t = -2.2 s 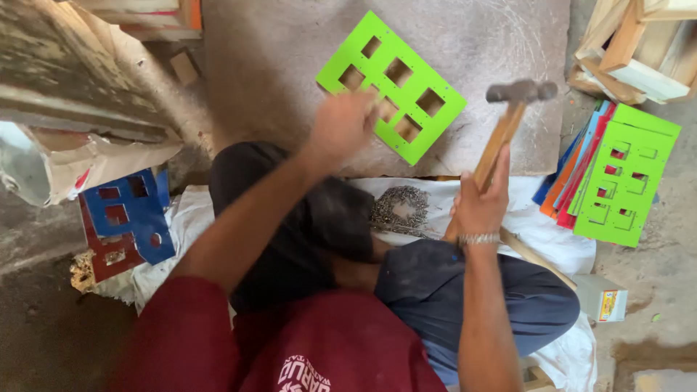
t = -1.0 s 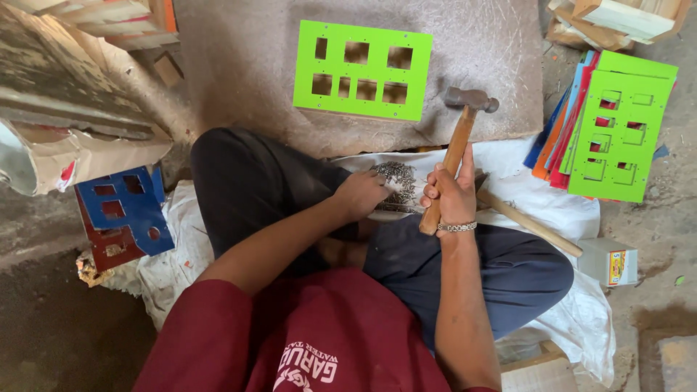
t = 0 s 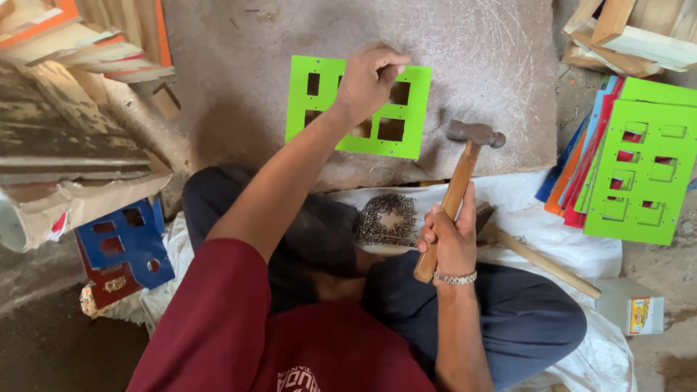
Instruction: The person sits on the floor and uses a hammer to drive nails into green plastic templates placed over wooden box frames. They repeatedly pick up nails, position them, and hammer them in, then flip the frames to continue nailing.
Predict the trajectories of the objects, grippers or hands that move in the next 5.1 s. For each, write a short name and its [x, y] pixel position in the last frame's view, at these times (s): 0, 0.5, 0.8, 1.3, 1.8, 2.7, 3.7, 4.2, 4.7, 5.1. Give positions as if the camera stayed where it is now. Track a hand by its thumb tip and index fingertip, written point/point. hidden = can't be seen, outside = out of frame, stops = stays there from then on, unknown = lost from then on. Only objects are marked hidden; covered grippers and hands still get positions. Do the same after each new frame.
wooden-handled ball-peen hammer: [458, 185] [458, 183] [442, 147] [425, 109] [436, 103] [442, 111] [469, 182] [473, 184] [472, 179] [475, 173]
left hand: [397, 66]/[406, 60] [403, 78]/[412, 73] [401, 77]/[411, 67] [401, 77]/[392, 25] [401, 75]/[389, 23] [399, 78]/[388, 25] [398, 203]/[405, 196] [383, 228]/[383, 226] [378, 133]/[382, 128] [391, 67]/[400, 60]
right hand: [436, 210]/[470, 183] [424, 218]/[465, 189] [418, 199]/[446, 166] [414, 165]/[431, 125] [417, 167]/[436, 127] [424, 172]/[449, 134] [453, 198]/[486, 172] [453, 204]/[488, 179] [453, 199]/[488, 173] [455, 193]/[490, 168]

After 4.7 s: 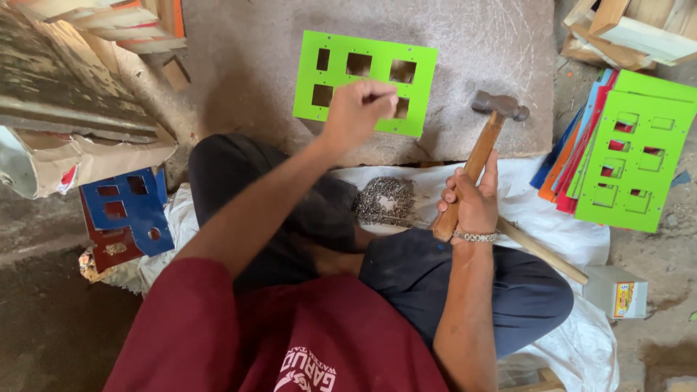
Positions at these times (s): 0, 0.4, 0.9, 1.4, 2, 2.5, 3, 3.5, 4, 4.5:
wooden-handled ball-peen hammer: [479, 155] [482, 148] [479, 129] [441, 82] [442, 80] [561, 57] [491, 62] [459, 153] [466, 174] [464, 171]
left hand: [392, 105]/[396, 100] [408, 41]/[417, 34] [414, 49]/[420, 43] [418, 52]/[412, 18] [418, 50]/[406, 19] [412, 46]/[404, 13] [408, 50]/[402, 27] [408, 44]/[403, 24] [382, 217]/[385, 215] [390, 215]/[391, 216]
right hand: [460, 172]/[494, 151] [462, 165]/[496, 146] [441, 168]/[480, 139] [424, 137]/[445, 98] [432, 140]/[451, 99] [479, 116]/[515, 88] [444, 126]/[467, 94] [439, 181]/[478, 147] [456, 190]/[454, 178] [445, 187]/[463, 175]

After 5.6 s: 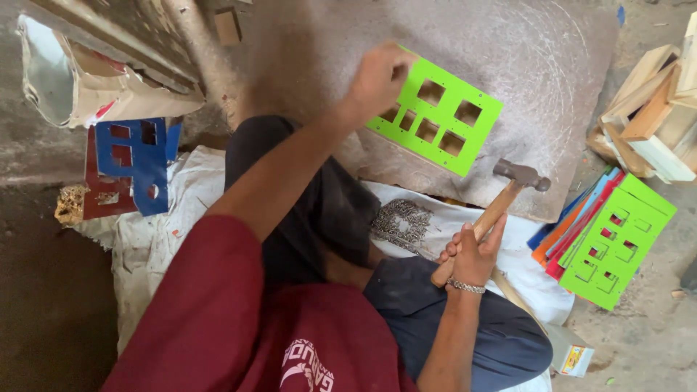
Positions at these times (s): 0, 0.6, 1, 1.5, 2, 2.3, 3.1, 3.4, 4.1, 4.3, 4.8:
wooden-handled ball-peen hammer: [490, 216] [494, 185] [447, 110] [435, 88] [442, 91] [436, 89] [436, 121] [489, 180] [508, 207] [497, 202] hidden
wooden box with green cut-out top: [433, 111] [433, 111] [433, 111] [433, 111] [433, 111] [433, 111] [433, 111] [421, 107] [454, 250] [441, 322] [496, 281]
left hand: [406, 75]/[416, 71] [408, 59]/[418, 52] [408, 56]/[417, 36] [409, 54]/[403, 13] [411, 51]/[402, 11] [410, 50]/[402, 8] [400, 50]/[398, 25] [393, 56]/[376, 25] [411, 310]/[452, 313] [400, 365]/[419, 385] [417, 326]/[430, 334]
right hand: [464, 228]/[504, 216] [451, 215]/[497, 198] [421, 157]/[453, 126] [416, 137]/[443, 100] [420, 141]/[449, 103] [417, 141]/[442, 102] [417, 161]/[445, 127] [450, 206]/[497, 186] [462, 229]/[493, 215] [455, 228]/[482, 213] [455, 226]/[480, 210]

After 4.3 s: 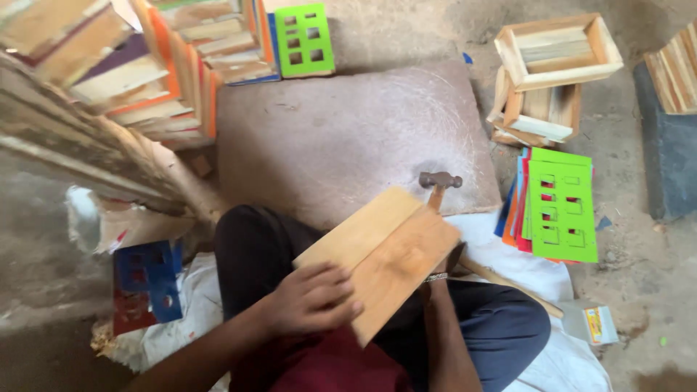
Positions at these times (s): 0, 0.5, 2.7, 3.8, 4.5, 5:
wooden-handled ball-peen hammer: [436, 198] hidden [431, 194] [427, 209] [491, 126] [419, 209]
wooden box with green cut-out top: [378, 261] [409, 221] hidden hidden hidden hidden
open wooden box frame: [558, 51] [558, 51] [574, 70] [353, 153] [347, 142] [349, 138]
left hand: [355, 301]/[362, 300] [364, 273]/[365, 265] [546, 84]/[548, 59] [345, 129]/[341, 118] [337, 138]/[341, 126] [318, 157]/[300, 109]
right hand: [415, 231]/[429, 212] [413, 229]/[427, 210] [418, 204]/[413, 203] [424, 207]/[424, 208] [444, 164]/[480, 140] [402, 227]/[430, 198]

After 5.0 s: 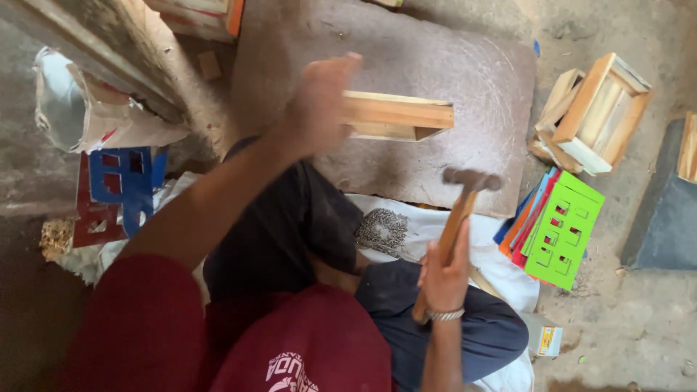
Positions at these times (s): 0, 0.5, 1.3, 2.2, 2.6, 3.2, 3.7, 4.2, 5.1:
wooden-handled ball-peen hammer: [455, 226] [562, 180] [416, 214] [429, 173] [409, 228] [422, 218] stops
open wooden box frame: [390, 115] [423, 103] [367, 118] [380, 109] stops
green plastic template with cut-outs: [563, 234] [563, 234] [563, 234] [544, 233] [466, 163] [383, 113] [392, 103] [386, 103] [381, 103]
left hand: [348, 128]/[345, 65] [372, 113]/[365, 95] [337, 92]/[323, 85] [536, 238]/[540, 237] [453, 203]/[468, 187] [343, 110]/[333, 89] [345, 66]/[338, 64] [342, 61]/[331, 61] [333, 89]/[323, 79]
right hand: [431, 241]/[469, 215] [466, 184]/[546, 170] [402, 223]/[427, 203] [398, 218]/[400, 214] [403, 216]/[422, 207] [416, 160]/[432, 120] [419, 154]/[421, 133] [410, 155]/[415, 134] [420, 194]/[460, 184]

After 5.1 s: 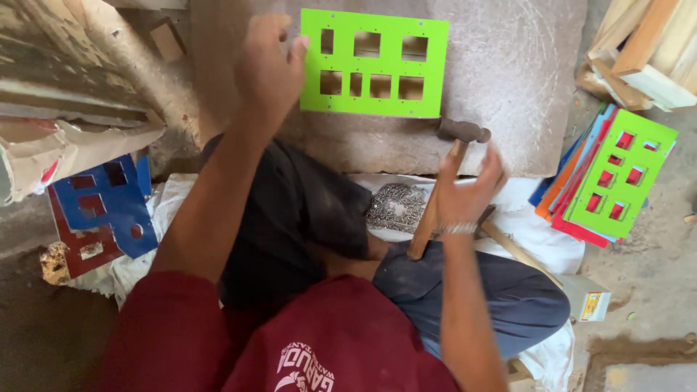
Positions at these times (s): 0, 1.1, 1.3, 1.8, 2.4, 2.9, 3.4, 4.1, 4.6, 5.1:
wooden-handled ball-peen hammer: [441, 183] [490, 181] [487, 184] [485, 187] [493, 176] [494, 153] [464, 66] [455, 53] [469, 38] [451, 68]
left hand: [312, 50]/[297, 39] [450, 141]/[453, 138] [452, 154]/[456, 149] [403, 27]/[406, 20] [420, 15]/[426, 7] [424, 16]/[434, 9] [422, 11]/[427, 10] [425, 11]/[420, 6] [423, 10]/[420, 1] [411, 12]/outside
right hand: [434, 162]/[482, 145] [462, 197]/[465, 186] [461, 196]/[463, 186] [462, 194]/[465, 185] [475, 190]/[475, 177] [453, 185]/[477, 168] [445, 128]/[474, 91] [442, 118]/[465, 79] [457, 109]/[485, 66] [442, 128]/[466, 94]

